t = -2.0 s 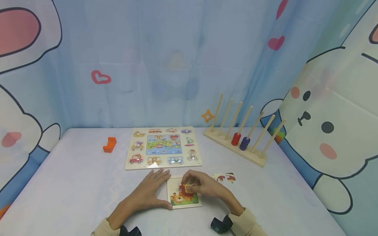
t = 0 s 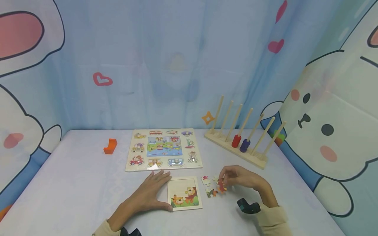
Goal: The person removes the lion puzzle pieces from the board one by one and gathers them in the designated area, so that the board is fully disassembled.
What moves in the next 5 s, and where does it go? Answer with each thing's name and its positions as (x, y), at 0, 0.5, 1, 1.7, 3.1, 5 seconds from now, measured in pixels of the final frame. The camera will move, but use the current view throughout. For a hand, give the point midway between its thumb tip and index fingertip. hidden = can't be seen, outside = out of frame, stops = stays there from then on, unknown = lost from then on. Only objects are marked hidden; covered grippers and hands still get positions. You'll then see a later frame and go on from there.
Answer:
right hand: (231, 179) (232, 183) (232, 183) (231, 182) (224, 173) (203, 184)

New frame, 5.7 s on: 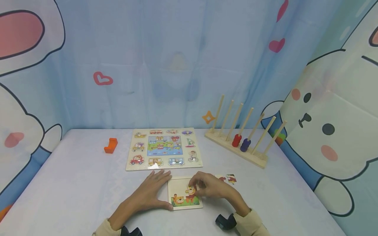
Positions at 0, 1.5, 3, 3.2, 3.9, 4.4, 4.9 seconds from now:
lion face puzzle piece: (191, 191) (191, 188) (235, 186) (236, 188) stops
right hand: (202, 188) (202, 184) (245, 181) (245, 183) (243, 183) (244, 182) (244, 180)

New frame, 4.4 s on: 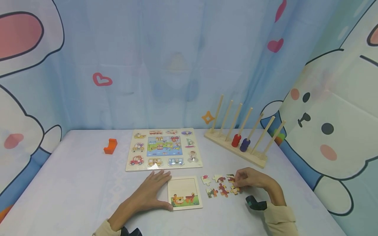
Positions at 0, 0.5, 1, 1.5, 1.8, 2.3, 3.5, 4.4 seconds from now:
right hand: (244, 182) (244, 180) (223, 169) (192, 189) (189, 192) stops

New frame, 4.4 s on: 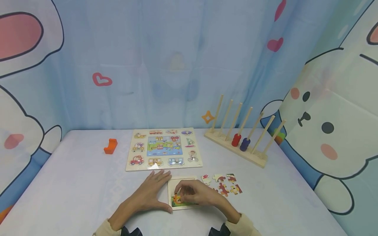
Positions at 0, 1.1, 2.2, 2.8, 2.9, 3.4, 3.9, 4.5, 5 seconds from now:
orange cub and grass corner puzzle piece: (175, 200) (176, 199) (204, 191) (213, 198) (214, 199) (216, 204) stops
right hand: (188, 194) (189, 192) (214, 183) (223, 190) (224, 190) (224, 193) (224, 194) (224, 192) (213, 183)

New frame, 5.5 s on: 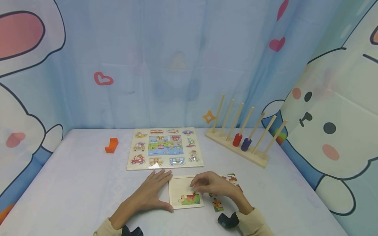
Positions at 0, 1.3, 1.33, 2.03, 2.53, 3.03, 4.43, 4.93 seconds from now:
cub body and grass edge puzzle piece: (185, 201) (185, 201) (185, 201) (185, 200) (186, 200) (186, 200) (188, 201) (202, 192)
right hand: (203, 186) (196, 193) (196, 193) (197, 194) (198, 195) (197, 194) (200, 193) (214, 184)

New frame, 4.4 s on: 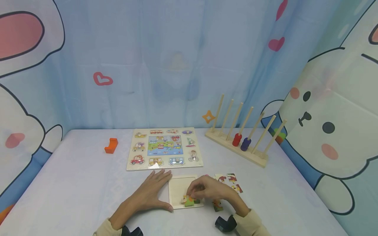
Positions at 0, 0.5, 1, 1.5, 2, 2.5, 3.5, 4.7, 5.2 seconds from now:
cub body and grass edge puzzle piece: (188, 201) (202, 191) (223, 193) (229, 200) (230, 203) stops
right hand: (200, 193) (214, 184) (233, 186) (239, 191) (239, 194) (238, 194) (239, 193) (205, 188) (205, 188)

